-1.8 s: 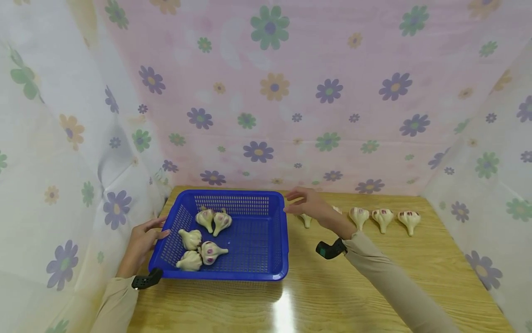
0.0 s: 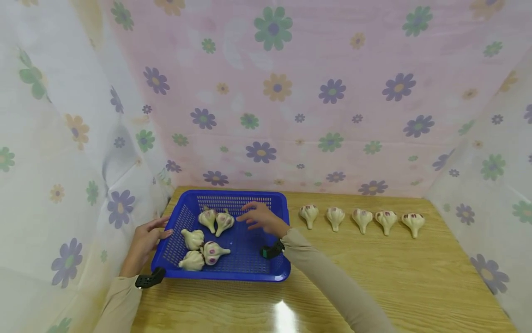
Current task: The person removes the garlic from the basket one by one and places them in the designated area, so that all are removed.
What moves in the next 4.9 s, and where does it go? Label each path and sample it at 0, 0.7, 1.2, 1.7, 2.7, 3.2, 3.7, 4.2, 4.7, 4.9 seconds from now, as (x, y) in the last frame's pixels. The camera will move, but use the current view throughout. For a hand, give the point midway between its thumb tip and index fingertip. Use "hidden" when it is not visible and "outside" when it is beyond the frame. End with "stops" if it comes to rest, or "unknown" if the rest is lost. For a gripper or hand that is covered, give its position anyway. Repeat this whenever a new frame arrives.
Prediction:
white garlic bulb with purple marks: (224, 221) (223, 222) (223, 222) (223, 222) (229, 219) (238, 217) (248, 215) (261, 213) (272, 211) (276, 211)
right hand: (244, 215) (231, 219) (227, 218) (226, 219) (230, 216) (238, 212) (248, 210) (260, 207) (272, 204) (277, 205)

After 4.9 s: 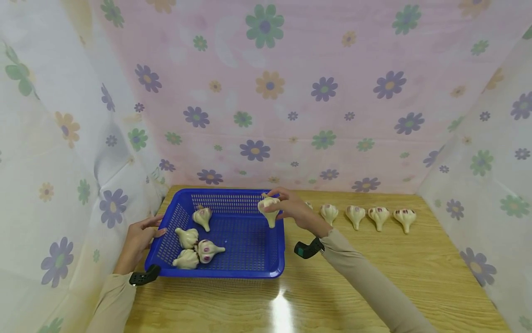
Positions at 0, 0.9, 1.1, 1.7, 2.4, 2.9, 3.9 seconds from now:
white garlic bulb with purple marks: (269, 209) (286, 215) (289, 216) (298, 221) (303, 237) (303, 241) (303, 242)
right hand: (270, 203) (289, 208) (292, 210) (301, 216) (307, 231) (306, 236) (307, 236)

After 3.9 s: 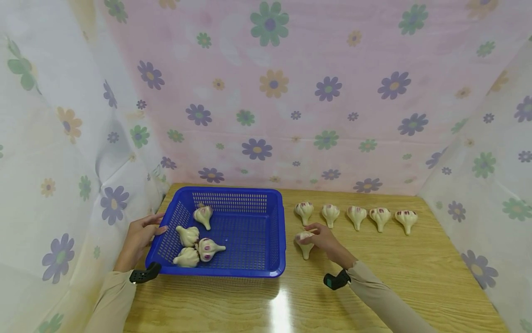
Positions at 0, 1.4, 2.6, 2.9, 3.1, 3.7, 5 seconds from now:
right hand: (308, 236) (313, 225) (271, 213) (261, 212) (253, 212) (225, 226) (206, 252)

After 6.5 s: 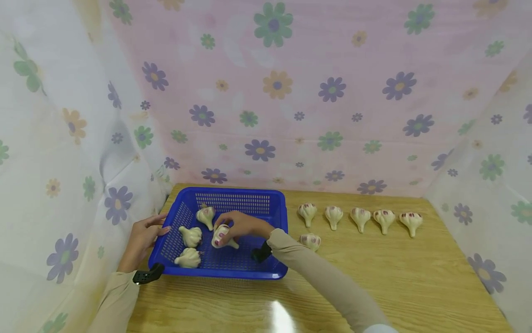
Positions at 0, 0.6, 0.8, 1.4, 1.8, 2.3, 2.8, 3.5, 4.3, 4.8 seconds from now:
white garlic bulb with purple marks: (222, 237) (234, 227) (239, 224) (256, 220) (267, 216) (282, 213) (297, 211) (313, 217) (324, 224) (328, 229)
right hand: (221, 238) (233, 226) (239, 223) (256, 218) (268, 214) (284, 210) (301, 208) (318, 210) (330, 217) (335, 221)

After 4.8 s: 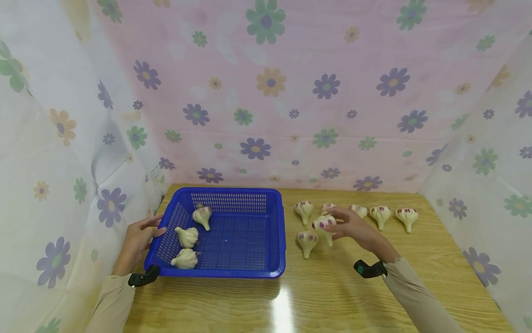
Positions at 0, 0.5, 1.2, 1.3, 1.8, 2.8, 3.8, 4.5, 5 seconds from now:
white garlic bulb with purple marks: (325, 227) (330, 233) (336, 241) stops
right hand: (331, 218) (337, 225) (344, 235) (344, 235) (344, 237) (342, 237) (343, 233) (323, 203) (284, 195)

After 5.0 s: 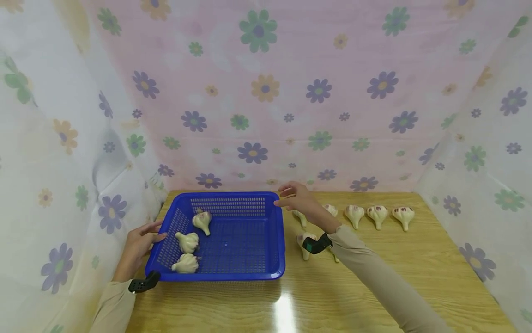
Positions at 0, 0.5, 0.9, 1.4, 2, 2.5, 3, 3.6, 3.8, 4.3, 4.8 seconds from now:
white garlic bulb with purple marks: (202, 220) (202, 220) (202, 220) (202, 220) (200, 220) (199, 225) (204, 227) (211, 222) (214, 219) (224, 217) (232, 215)
right hand: (281, 197) (251, 202) (231, 210) (212, 215) (202, 219) (201, 224) (205, 225) (212, 218) (215, 217) (223, 213) (232, 211)

